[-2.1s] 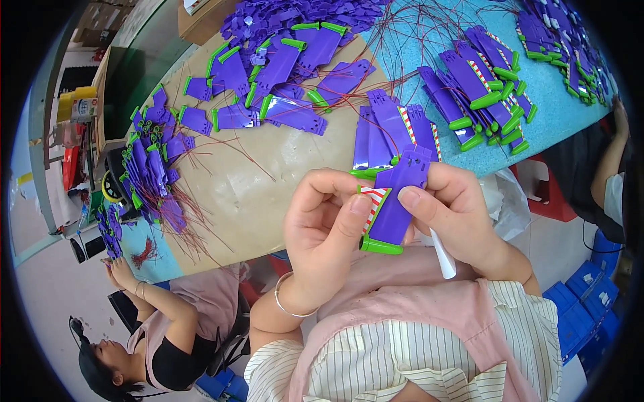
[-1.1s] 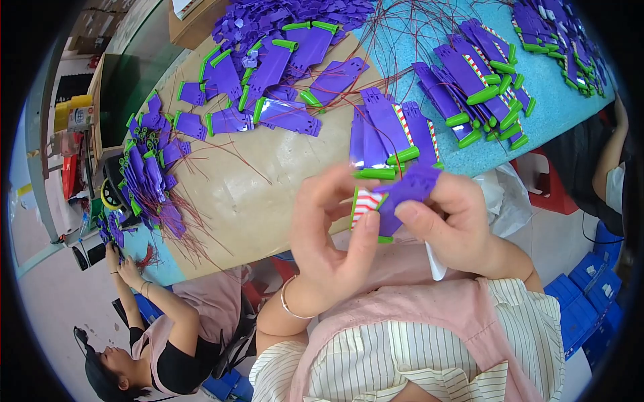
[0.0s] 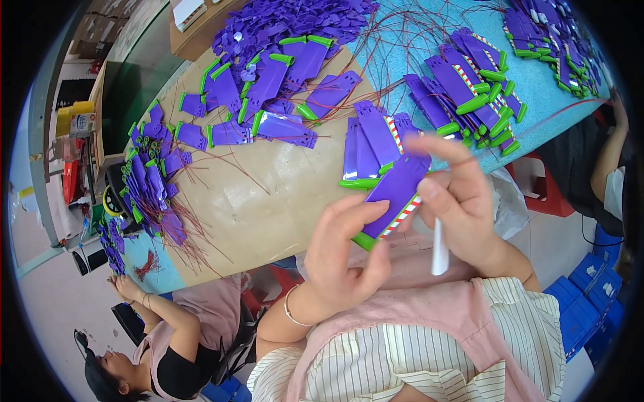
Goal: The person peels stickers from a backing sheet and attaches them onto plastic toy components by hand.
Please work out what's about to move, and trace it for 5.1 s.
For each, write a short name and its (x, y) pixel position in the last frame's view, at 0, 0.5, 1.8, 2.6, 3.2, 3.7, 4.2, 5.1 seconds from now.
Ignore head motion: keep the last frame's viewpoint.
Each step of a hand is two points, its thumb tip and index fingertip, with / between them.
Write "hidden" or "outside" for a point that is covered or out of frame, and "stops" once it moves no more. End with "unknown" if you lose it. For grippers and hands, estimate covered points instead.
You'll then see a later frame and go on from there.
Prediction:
purple toy wing with green tip: (394, 194) (378, 135) (430, 99) stops
sheet of striped stickers: hidden hidden (191, 11) (192, 11) (191, 10) (136, 4) (365, 227) (362, 232)
red-and-white striped sticker: (401, 216) (402, 139) hidden hidden hidden hidden hidden (446, 102)
left hand: (379, 239)/(369, 202) (376, 192)/(371, 148) (201, 18)/(194, 19) (191, 14)/(186, 18) (184, 11)/(184, 20) (140, 34)/(146, 31) (351, 214)/(346, 198) (365, 221)/(356, 211)
right hand: (427, 190)/(411, 151) (480, 187)/(479, 200) (359, 204)/(363, 203) (365, 204)/(369, 202) (365, 203)/(370, 203) (371, 198)/(366, 184) (376, 197)/(367, 181) (386, 218)/(385, 210)

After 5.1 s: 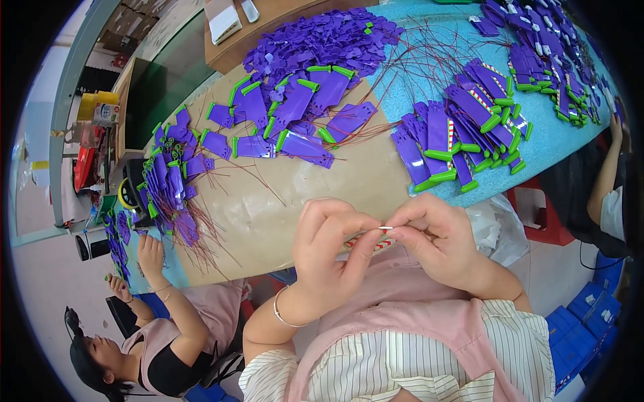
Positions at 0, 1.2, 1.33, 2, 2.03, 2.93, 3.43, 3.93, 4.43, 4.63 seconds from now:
purple toy wing with green tip: (295, 103) (398, 206) (404, 210) (409, 213) (409, 213) (409, 213) (404, 208) (415, 200) (437, 158) (444, 131)
sheet of striped stickers: (372, 241) (458, 246) (450, 254) (441, 261) (441, 261) (431, 265) (439, 258) (435, 254) (484, 239) (469, 237)
red-and-white striped sticker: (380, 229) (432, 229) (401, 217) (391, 217) (391, 217) (383, 217) (397, 218) (411, 220) (451, 172) (458, 137)
left hand: (375, 233)/(369, 223) (393, 262)/(418, 251) (382, 254)/(397, 241) (380, 214)/(372, 203) (381, 215)/(372, 204) (389, 222)/(366, 178) (377, 227)/(371, 214) (392, 237)/(394, 209) (441, 216)/(430, 162) (447, 194)/(444, 154)
right hand: (394, 231)/(393, 224) (415, 195)/(399, 219) (408, 208)/(395, 215) (412, 210)/(400, 206) (412, 210)/(400, 206) (412, 221)/(401, 211) (430, 211)/(420, 202) (425, 224)/(427, 210) (476, 184)/(465, 152) (468, 188)/(466, 171)

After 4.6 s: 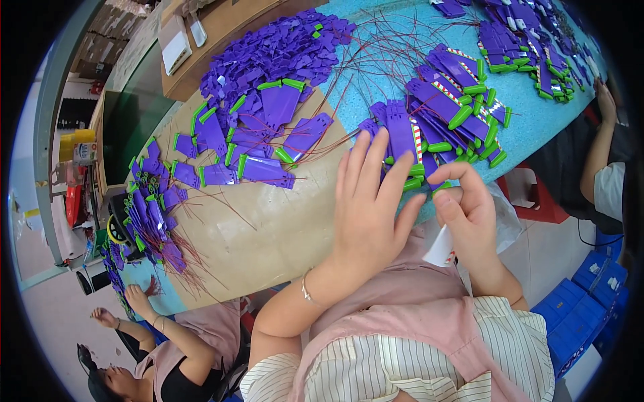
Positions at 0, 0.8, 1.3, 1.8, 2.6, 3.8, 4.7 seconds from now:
purple toy wing with green tip: (285, 103) (285, 103) (320, 136) (367, 184) (380, 223) (394, 217) (387, 207)
sheet of striped stickers: (441, 248) (371, 235) (406, 251) (430, 258) (419, 278) (412, 272) (424, 264)
red-and-white striped sticker: hidden (363, 226) (290, 66) (399, 204) (356, 230) (367, 218) (393, 226)
left hand: (415, 202)/(405, 160) (365, 232)/(359, 218) (320, 120)/(301, 77) (369, 226)/(390, 208) (348, 227)/(340, 214) (356, 234)/(353, 213) (376, 238)/(371, 203)
right hand: (434, 196)/(432, 175) (380, 226)/(379, 218) (411, 220)/(407, 223) (395, 192)/(374, 213) (380, 227)/(375, 227) (387, 234)/(377, 224) (419, 213)/(408, 186)

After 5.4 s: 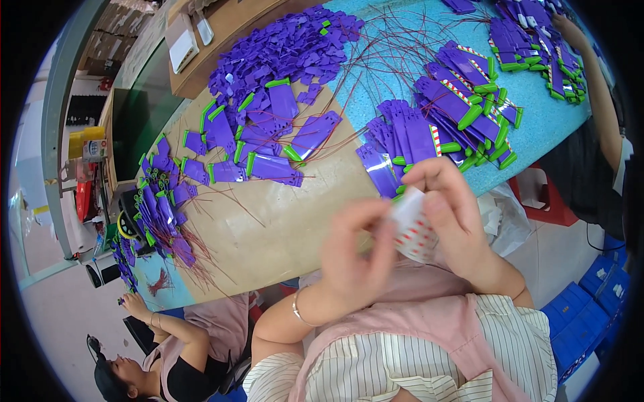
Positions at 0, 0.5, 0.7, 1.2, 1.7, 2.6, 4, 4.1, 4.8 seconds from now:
purple toy wing with green tip: (275, 169) (275, 169) (275, 169) (272, 176) (376, 226) (379, 227) (388, 216) (411, 205) (415, 145)
sheet of striped stickers: (414, 227) (387, 234) (404, 251) (424, 260) (410, 274) (411, 275) (416, 261) (433, 255) (388, 234)
red-and-white striped sticker: hidden (372, 222) (382, 233) (260, 152) (334, 226) (355, 224) (388, 236) (410, 230) (429, 143)
left hand: (393, 227)/(390, 210) (379, 226)/(373, 218) (366, 251)/(380, 245) (265, 185)/(261, 153) (331, 222)/(327, 209) (351, 235)/(340, 220) (375, 246)/(371, 211) (391, 247)/(390, 209) (362, 225)/(359, 207)
right hand: (417, 198)/(415, 181) (392, 223)/(390, 215) (395, 213)/(392, 215) (391, 215)/(377, 213) (380, 222)/(367, 226) (380, 228)/(371, 232) (410, 227)/(406, 201) (433, 206)/(431, 158) (396, 221)/(393, 213)

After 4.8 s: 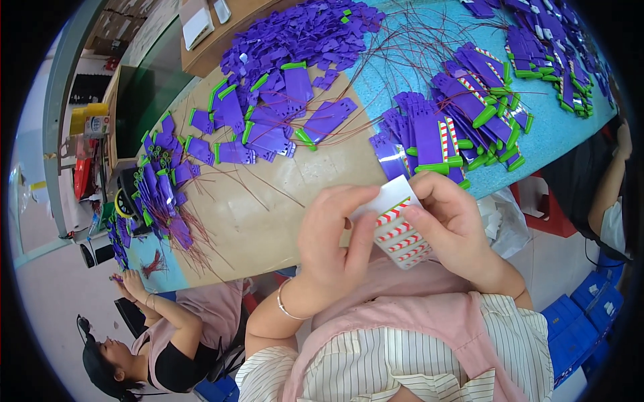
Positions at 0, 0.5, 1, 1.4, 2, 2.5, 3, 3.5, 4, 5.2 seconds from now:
purple toy wing with green tip: (328, 121) (328, 121) (328, 121) (338, 133) (451, 226) (385, 227) stops
sheet of striped stickers: (399, 225) (379, 235) (429, 253) (427, 257) (433, 259) (422, 274) (422, 274) (409, 280) (419, 279) (424, 275)
red-and-white striped sticker: (392, 212) (366, 220) (287, 85) (331, 101) (328, 183) (364, 227) (365, 226) (352, 233) (368, 230) (362, 235)
left hand: (372, 214)/(372, 194) (370, 223)/(367, 215) (325, 133)/(297, 90) (331, 147)/(323, 109) (325, 195)/(317, 181) (355, 223)/(350, 212) (356, 224)/(348, 213) (368, 229)/(351, 190) (356, 227)/(359, 214) (356, 228)/(351, 220)
right hand: (407, 212)/(404, 204) (391, 218)/(388, 214) (409, 212)/(396, 207) (405, 197)/(392, 195) (445, 230)/(429, 212) (389, 218)/(379, 223) (388, 217)/(380, 223) (386, 240)/(375, 226) (394, 229)/(385, 230) (387, 221)/(389, 235)

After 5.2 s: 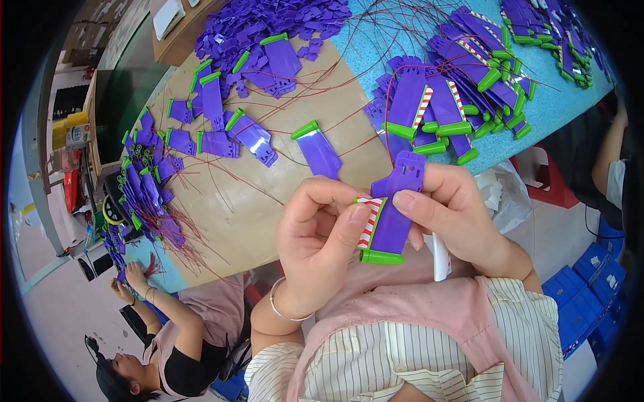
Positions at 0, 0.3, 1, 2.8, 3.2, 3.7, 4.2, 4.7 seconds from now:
purple toy wing with green tip: (395, 209) (401, 203) (379, 219) (360, 132) stops
purple toy wing with green tip: (318, 152) (318, 152) (318, 152) (318, 152) (318, 152) (314, 146) (373, 207) (388, 219)
sheet of striped stickers: (441, 258) (432, 261) (437, 266) (386, 243) (401, 244) (442, 254) (422, 262) (432, 261)
red-and-white striped sticker: (369, 218) (368, 207) hidden (375, 134) stops
red-and-white striped sticker: hidden hidden hidden (372, 219) (389, 209) (279, 94) (339, 179) (358, 220)
left hand: (361, 210)/(354, 201) (365, 214)/(354, 185) (361, 226)/(345, 209) (375, 228)/(366, 221) (371, 235)/(379, 223) (325, 143)/(277, 108) (362, 223)/(324, 179) (344, 213)/(344, 201)
right hand: (395, 198)/(397, 214) (401, 213)/(390, 209) (417, 216)/(405, 192) (388, 217)/(386, 208) (400, 206)/(396, 208) (413, 205)/(396, 210) (388, 207)/(372, 186) (393, 204)/(387, 217)

